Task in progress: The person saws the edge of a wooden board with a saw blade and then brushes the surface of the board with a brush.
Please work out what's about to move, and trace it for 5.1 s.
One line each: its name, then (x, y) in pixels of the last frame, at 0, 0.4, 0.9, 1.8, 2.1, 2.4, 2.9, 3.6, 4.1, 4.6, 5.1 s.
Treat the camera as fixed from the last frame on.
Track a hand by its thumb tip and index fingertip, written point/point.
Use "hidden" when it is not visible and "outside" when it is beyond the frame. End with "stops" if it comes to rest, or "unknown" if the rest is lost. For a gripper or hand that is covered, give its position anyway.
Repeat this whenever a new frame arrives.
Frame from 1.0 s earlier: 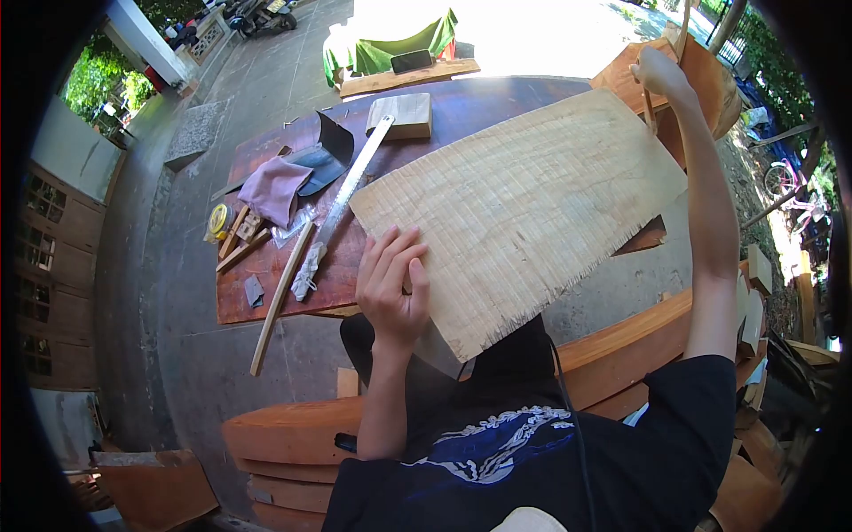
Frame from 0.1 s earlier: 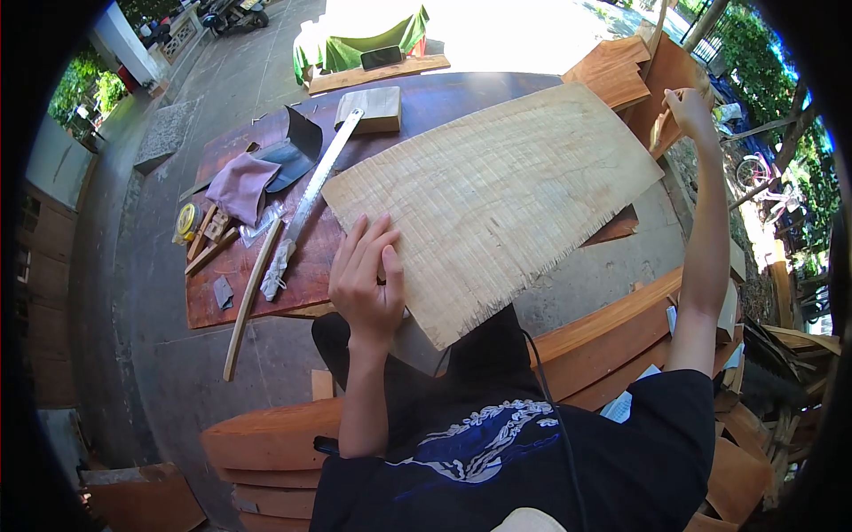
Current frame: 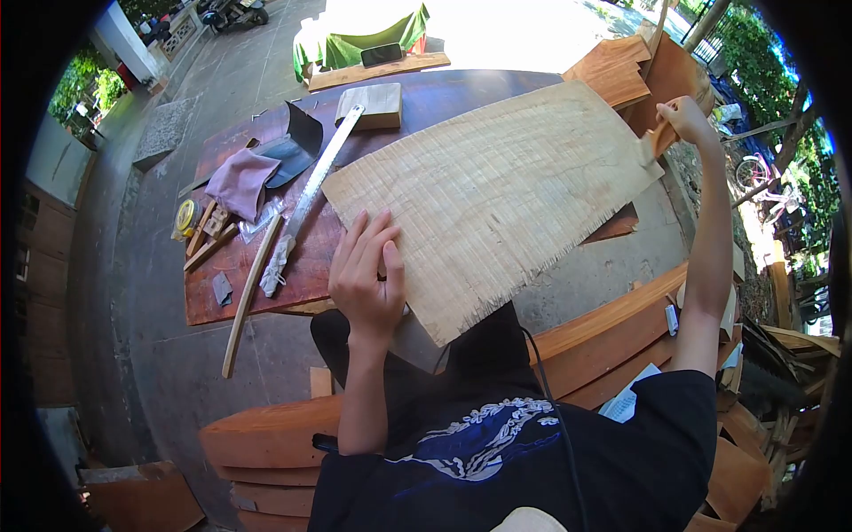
wooden-handled paintbrush: (660, 140) (614, 121) (433, 178) (408, 239) (399, 262) (434, 276) (494, 301) (587, 178) (634, 175) (681, 142) (631, 118)
left hand: (388, 243)/(394, 232) (390, 244)/(393, 232) (405, 247)/(331, 210) (440, 273)/(303, 222) (444, 309)/(314, 212) (376, 316)/(333, 205) (414, 265)/(380, 219) (407, 258)/(386, 222) (401, 258)/(387, 221) unknown
right hand: (659, 95)/(662, 112) (632, 88)/(633, 104) (371, 132)/(402, 140) (348, 176)/(388, 180) (365, 214)/(401, 219) (401, 242)/(440, 246) (488, 279)/(522, 281) (595, 134)/(605, 155) (635, 129)/(642, 148) (672, 105)/(676, 123) (638, 72)/(640, 89)

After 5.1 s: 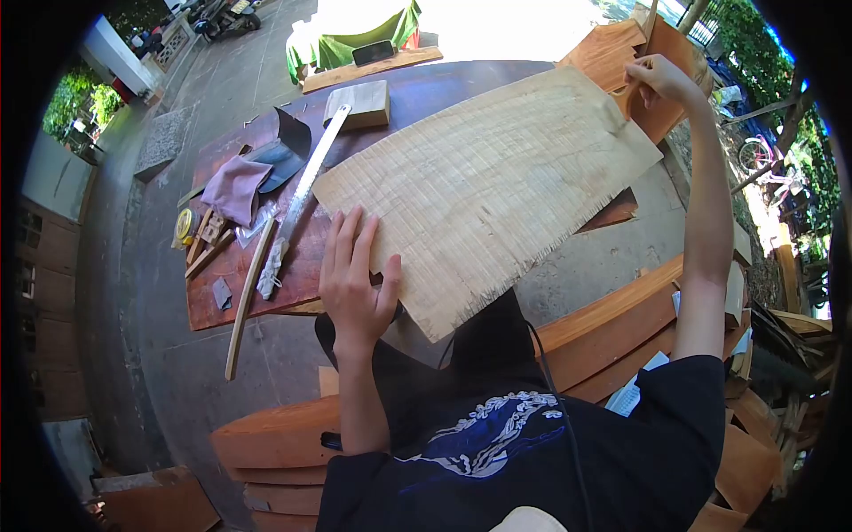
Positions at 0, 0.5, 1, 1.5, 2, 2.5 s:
wooden-handled paintbrush: (623, 101) (505, 97) (393, 213) (393, 213) (393, 213) hidden
left hand: (389, 258)/(374, 220) (390, 258)/(368, 219) (355, 283)/(198, 177) (333, 372)/(337, 238) (460, 432)/(514, 327) (484, 462)/(524, 342)
right hand: (627, 53)/(631, 71) (534, 95)/(528, 83) (575, 212)/(586, 74) (659, 269)/(732, 151) (677, 232)/(731, 128) (742, 251)/(794, 184)

